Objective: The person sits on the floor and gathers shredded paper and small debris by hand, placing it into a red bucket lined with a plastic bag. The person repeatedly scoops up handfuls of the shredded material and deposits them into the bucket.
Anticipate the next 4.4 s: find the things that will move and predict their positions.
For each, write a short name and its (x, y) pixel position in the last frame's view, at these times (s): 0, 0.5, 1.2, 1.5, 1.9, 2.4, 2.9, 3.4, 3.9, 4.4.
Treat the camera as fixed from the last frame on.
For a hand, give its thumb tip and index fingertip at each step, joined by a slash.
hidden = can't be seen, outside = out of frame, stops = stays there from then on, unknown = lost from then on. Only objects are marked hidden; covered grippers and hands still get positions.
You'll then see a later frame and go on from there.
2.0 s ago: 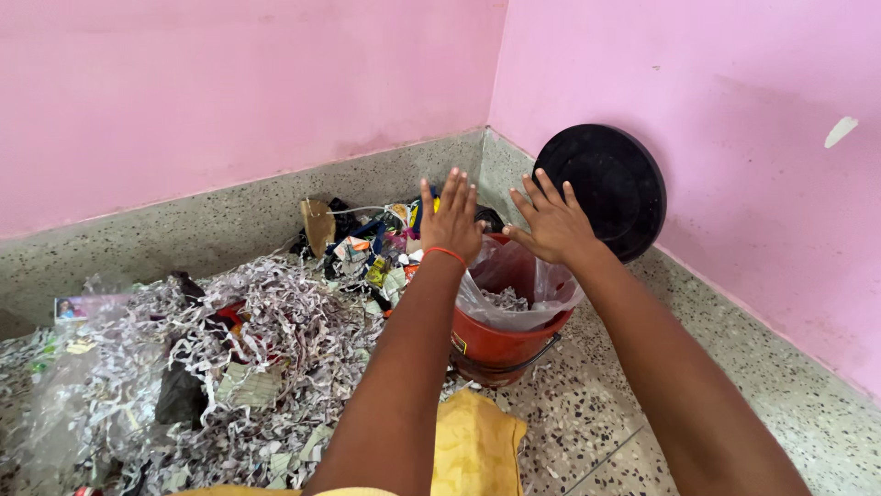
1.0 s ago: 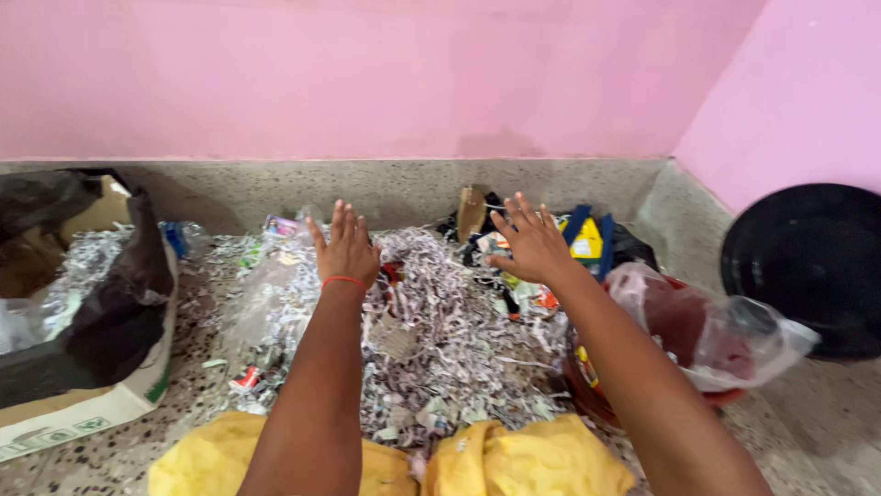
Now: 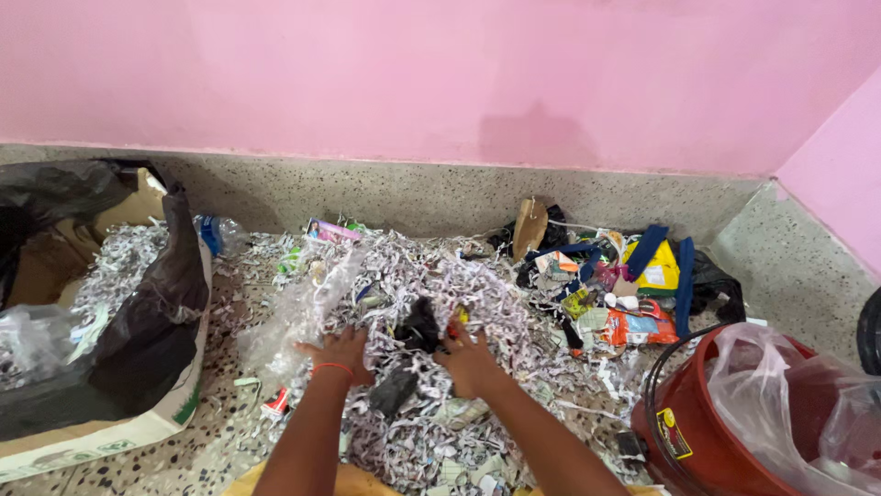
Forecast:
red and white packet: hidden hidden (538, 386) (538, 386) (543, 364) (567, 248) (579, 275) stops
clear packet with purple label: hidden hidden hidden hidden (413, 334) (413, 334) (413, 334) (401, 394) (384, 415) (384, 415)
black plastic bag: (403, 365) (403, 365) (403, 365) (403, 365) (403, 365) (403, 365) (403, 365) (426, 366) (408, 413) (408, 413)
clump of shredded paper: hidden (539, 325) (473, 304) (478, 362) (478, 362) hidden hidden hidden hidden hidden
left hand: (369, 386)/(362, 333) (357, 356)/(353, 335) (410, 296)/(385, 262) (424, 303)/(401, 272) (411, 340)/(402, 307) (415, 336)/(406, 302) (396, 361)/(380, 316) (385, 402)/(380, 371) (447, 371)/(438, 331) (432, 373)/(431, 354)
right hand: (462, 386)/(436, 356) (536, 360)/(511, 332) (496, 279)/(507, 254) (486, 314)/(497, 274) (537, 359)/(554, 346) (588, 243)/(621, 217) (496, 343)/(516, 302) (467, 413)/(463, 365) (484, 370)/(476, 331) (484, 373)/(477, 349)

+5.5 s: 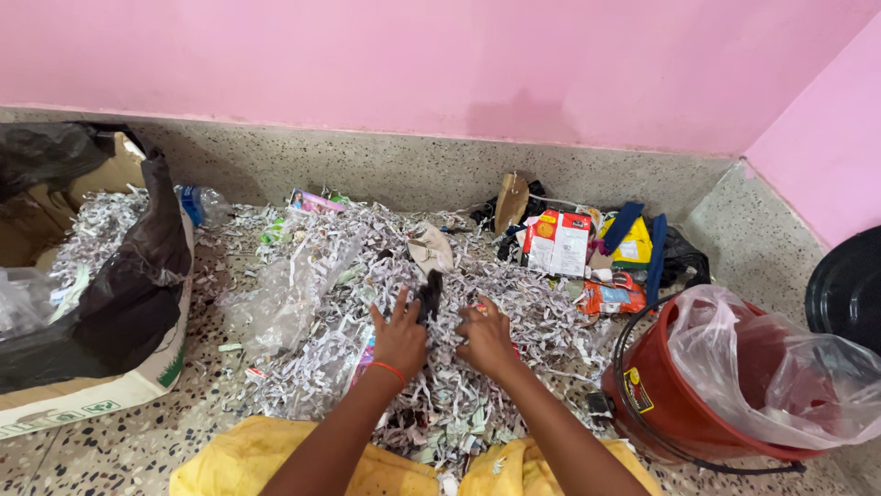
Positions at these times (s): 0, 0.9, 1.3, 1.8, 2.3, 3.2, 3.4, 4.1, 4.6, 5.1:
handful of shredded paper: (443, 338) (450, 295) (452, 281) (457, 288) (453, 288) (464, 264) (471, 263) (677, 216) outside (878, 315)
left hand: (419, 342)/(415, 341) (419, 270)/(419, 263) (420, 247)/(421, 246) (428, 256)/(426, 256) (424, 260)/(424, 258) (435, 235)/(436, 231) (443, 218)/(445, 212) (656, 166)/(657, 163) outside outside
right hand: (462, 355)/(458, 336) (469, 286)/(471, 273) (472, 270)/(473, 253) (478, 280)/(480, 264) (472, 284)/(473, 266) (486, 266)/(488, 247) (493, 255)/(498, 235) (709, 211)/(721, 186) outside outside

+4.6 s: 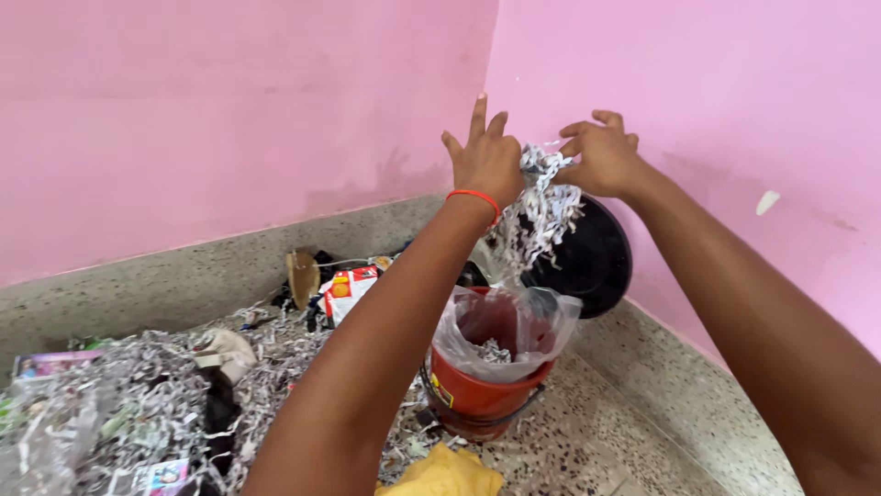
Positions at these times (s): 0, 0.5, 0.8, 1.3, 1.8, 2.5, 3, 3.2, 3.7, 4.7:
handful of shredded paper: (538, 207) (526, 273) (518, 302) (502, 319) (489, 347) stops
left hand: (506, 173)/(510, 168) (500, 246)/(503, 237) (493, 274)/(495, 267) (483, 287)/(483, 280) (497, 284)/(491, 277) (503, 273)/(488, 245) (479, 275)/(461, 246) (465, 277)/(445, 247) (408, 284)/(385, 252) (205, 393)/(172, 370)
right hand: (556, 189)/(563, 165) (536, 260)/(541, 242) (526, 290)/(528, 271) (517, 303)/(515, 286) (511, 292)/(509, 282) (505, 282)/(505, 257) (483, 285)/(487, 257) (469, 286)/(475, 257) (417, 293)/(424, 260) (257, 397)/(260, 358)

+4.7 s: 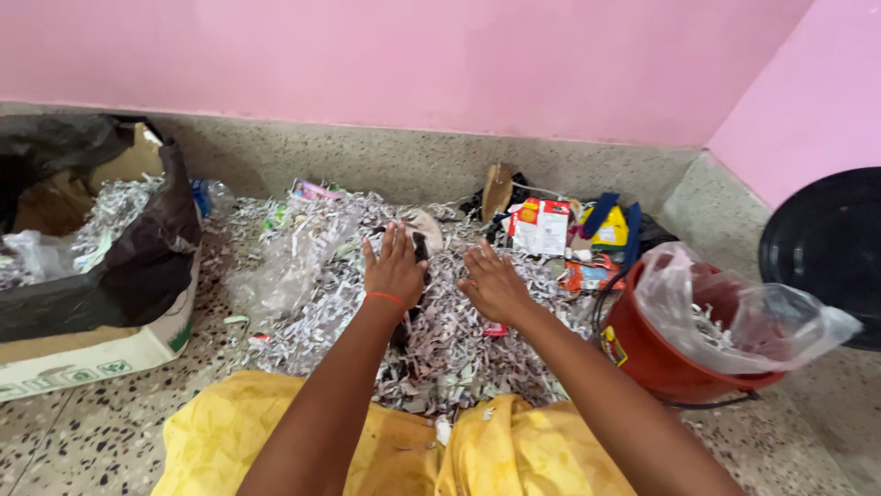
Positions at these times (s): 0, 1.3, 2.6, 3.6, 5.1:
clear packet with purple label: (374, 322) (374, 322) (390, 294) (504, 248) (504, 248)
black plastic bag: (409, 296) (428, 304) (430, 317) (364, 344) (368, 299)
left hand: (425, 262)/(406, 233) (379, 314)/(365, 286) (363, 287)/(346, 261) (385, 305)/(373, 281) (423, 334)/(420, 308)
right hand: (460, 283)/(468, 253) (474, 283)/(459, 276) (406, 269)/(405, 263) (351, 397)/(338, 360) (437, 346)/(434, 311)

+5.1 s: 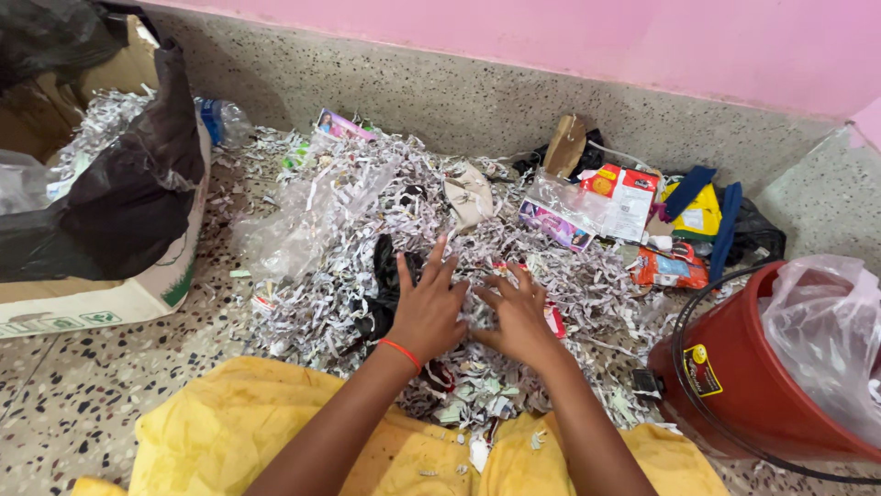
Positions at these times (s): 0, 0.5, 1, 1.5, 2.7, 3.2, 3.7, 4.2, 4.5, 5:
handful of shredded paper: (475, 303) (462, 308) (477, 287) (518, 253) (697, 159) outside outside outside outside (874, 400)
left hand: (461, 321)/(461, 288) (435, 321)/(430, 322) (444, 301)/(441, 302) (484, 247)/(483, 240) (699, 96)/(693, 95) outside outside outside outside outside
right hand: (475, 336)/(476, 292) (473, 337)/(474, 312) (497, 311)/(495, 294) (544, 261)/(542, 233) (738, 141)/(734, 104) outside outside outside outside outside

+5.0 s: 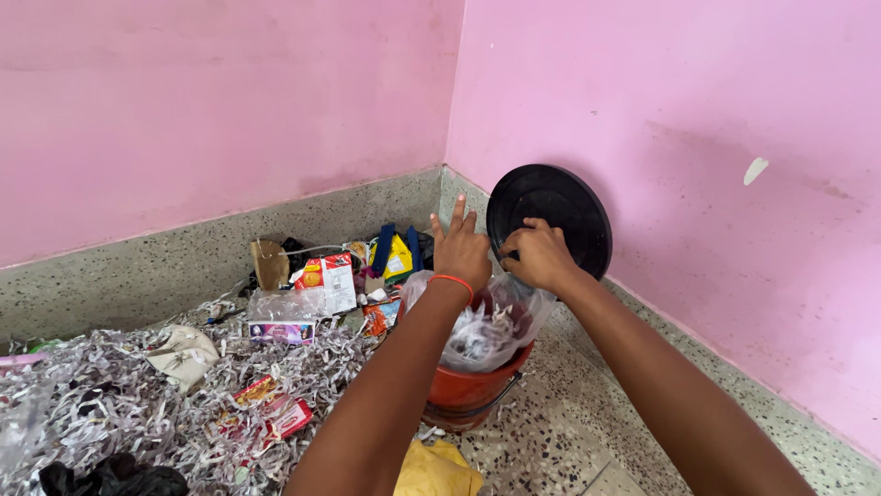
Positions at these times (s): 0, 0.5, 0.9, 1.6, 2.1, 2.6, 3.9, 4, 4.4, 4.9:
black plastic bag: (116, 477) (116, 477) (116, 477) (116, 477) (116, 477) (116, 477) (225, 338) (257, 264) (243, 288) (243, 288)
left hand: (480, 260)/(481, 252) (492, 253)/(482, 218) (483, 253)/(471, 212) (400, 258)/(382, 214) (310, 280)/(287, 236) (218, 327)/(188, 285) (69, 421)/(26, 395) (80, 419)/(42, 393) (126, 446)/(93, 412) outside
right hand: (507, 267)/(504, 256) (493, 255)/(498, 224) (483, 257)/(490, 221) (399, 264)/(405, 224) (313, 291)/(313, 246) (224, 347)/(217, 298) (303, 247)/(303, 246) (322, 205)/(336, 196) (232, 359)/(234, 323) outside/(199, 466)

